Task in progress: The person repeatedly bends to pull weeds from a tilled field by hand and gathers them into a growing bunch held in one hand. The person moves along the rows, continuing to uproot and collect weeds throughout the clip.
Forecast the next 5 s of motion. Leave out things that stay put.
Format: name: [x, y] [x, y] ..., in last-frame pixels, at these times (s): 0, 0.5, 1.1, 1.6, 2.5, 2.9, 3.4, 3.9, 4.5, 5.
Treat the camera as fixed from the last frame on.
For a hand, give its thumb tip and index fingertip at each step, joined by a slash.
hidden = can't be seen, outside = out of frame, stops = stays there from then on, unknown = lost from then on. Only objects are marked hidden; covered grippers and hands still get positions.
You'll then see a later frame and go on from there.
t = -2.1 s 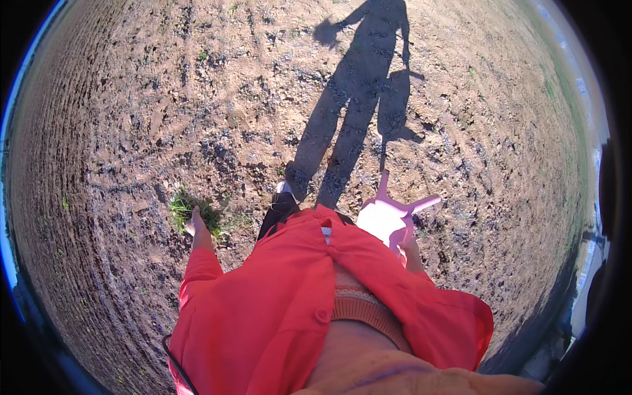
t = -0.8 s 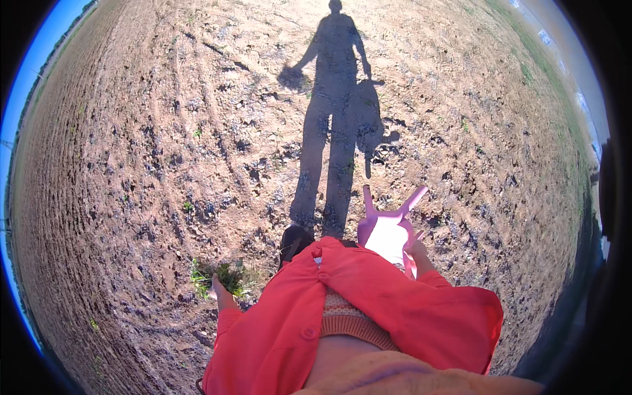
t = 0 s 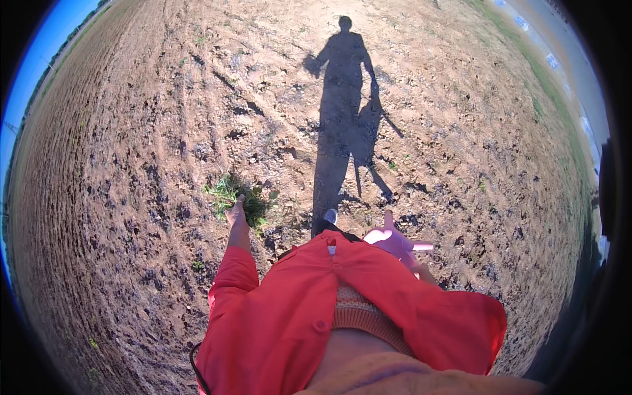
bunch of green weeds: [238, 199] [222, 220] [233, 102] [253, 75] [304, 46] [317, 69] [320, 81] [319, 81] [330, 68] [297, 40]
small pink plastic chair: [392, 243] [392, 190] [382, 158] [386, 127] [388, 100] [391, 87] [391, 87] [391, 87] [391, 87] [381, 86]
left hand: [237, 196]/[236, 203] [223, 210]/[226, 218] [235, 96]/[237, 100] [253, 70]/[256, 74] [304, 44]/[303, 48] [318, 66]/[317, 71] [322, 78]/[319, 83] [320, 79]/[317, 83] [331, 67]/[327, 68] [302, 38]/[294, 41]
right hand: [404, 267]/[409, 269] [407, 196]/[418, 198] [393, 161]/[401, 167] [393, 123]/[402, 131] [402, 81]/[408, 77] [364, 77]/[365, 78] [335, 95]/[337, 93] [332, 94]/[334, 97] [345, 64]/[345, 67] [395, 79]/[399, 82]

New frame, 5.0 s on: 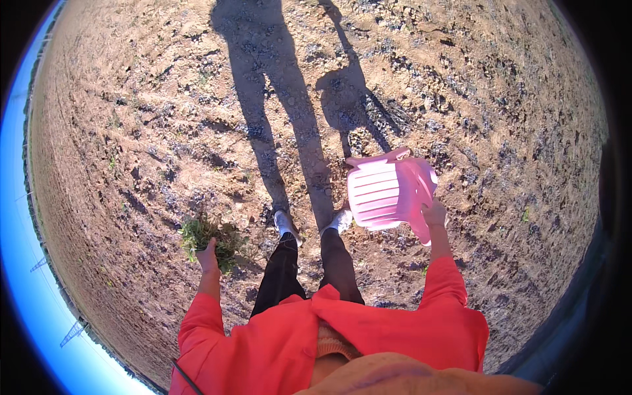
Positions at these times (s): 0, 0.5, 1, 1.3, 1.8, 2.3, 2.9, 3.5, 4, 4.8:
bunch of green weeds: [211, 243] [169, 252] [131, 199] [129, 108] [123, 124] [112, 36] outside outside [206, 6] [205, 5]
small pink plastic chair: [392, 194] [366, 204] [375, 147] [376, 91] [345, 18] outside outside outside stops
left hand: [213, 237]/[207, 239] [167, 245]/[165, 253] [135, 178]/[145, 193] [121, 104]/[130, 115] [119, 114]/[124, 122] [111, 33]/[115, 36] outside outside [205, 3]/[205, 9] [205, 2]/[205, 8]
right hand: [420, 205]/[428, 200] [395, 226]/[400, 223] [408, 174]/[414, 174] [399, 117]/[406, 121] [360, 7]/[374, 19] outside outside outside outside/[266, 2] [263, 5]/[268, 8]

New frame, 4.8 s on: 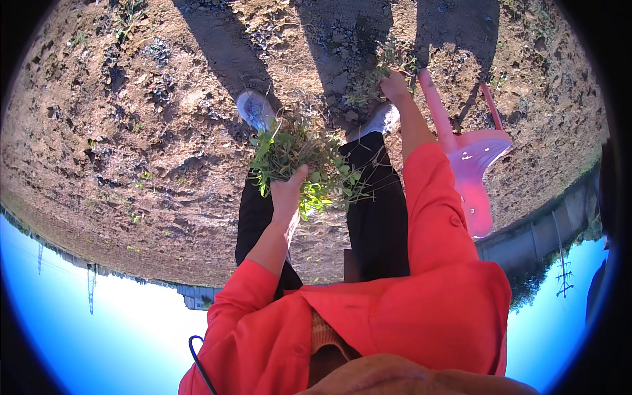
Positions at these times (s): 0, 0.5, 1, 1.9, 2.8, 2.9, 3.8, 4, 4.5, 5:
bunch of green weeds: [300, 163] [292, 155] [223, 241] [22, 253] hidden hidden hidden hidden hidden hidden
dark green leafy weed: [375, 81] [330, 167] hidden hidden hidden hidden hidden hidden hidden hidden
left hand: [303, 166]/[296, 159] [299, 166]/[294, 157] [230, 255]/[243, 242] unknown
right hand: [378, 74]/[382, 77] [335, 158]/[333, 149] [293, 312]/[277, 298] [588, 170]/[582, 163] unknown

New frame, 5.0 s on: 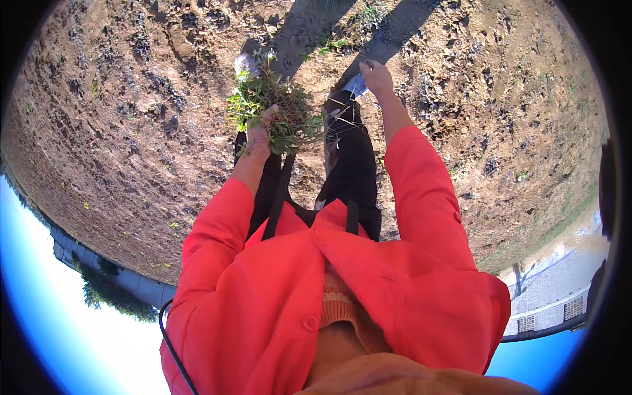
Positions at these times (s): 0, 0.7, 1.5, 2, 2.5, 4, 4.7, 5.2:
bunch of green weeds: [274, 110] [282, 98] [281, 99] [285, 97] [286, 102] hidden [60, 53] hidden
small bright green weed: [333, 45] [333, 45] [311, 49] [326, 49] outside hidden hidden hidden
tuft of thin grass: [369, 14] [369, 14] [369, 14] [369, 14] outside hidden hidden hidden
right hand: [361, 64]/[367, 62] [344, 49]/[349, 58] [315, 46]/[317, 54] [333, 46]/[332, 49] outside unknown

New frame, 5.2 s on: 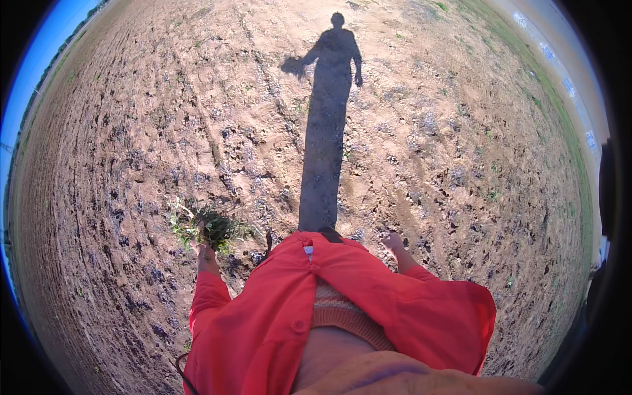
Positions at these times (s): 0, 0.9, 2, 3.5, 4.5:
bunch of green weeds: [202, 224] [173, 226] [141, 179] [101, 154] [85, 136]
left hand: [196, 237]/[201, 242] [170, 213]/[177, 211] [140, 183]/[142, 181] [102, 149]/[105, 151] [85, 135]/[87, 136]
right hand: [384, 240]/[388, 240] [289, 122]/[292, 124] [201, 70]/[200, 71] [144, 69]/[144, 71] [130, 67]/[131, 68]

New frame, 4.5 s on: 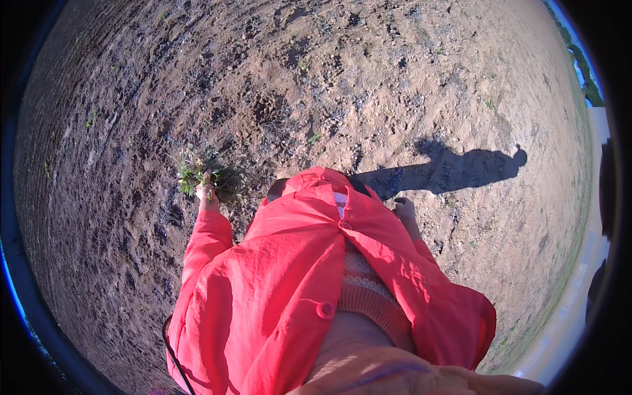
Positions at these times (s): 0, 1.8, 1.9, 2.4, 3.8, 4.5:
bunch of green weeds: [208, 175] [320, 1] outside outside outside outside
left hand: [206, 180]/[210, 182] outside/[315, 2] outside outside outside outside
right hand: [399, 205]/[396, 200] [438, 34]/[434, 37] [433, 24]/[430, 27] [449, 37]/[446, 39] outside outside

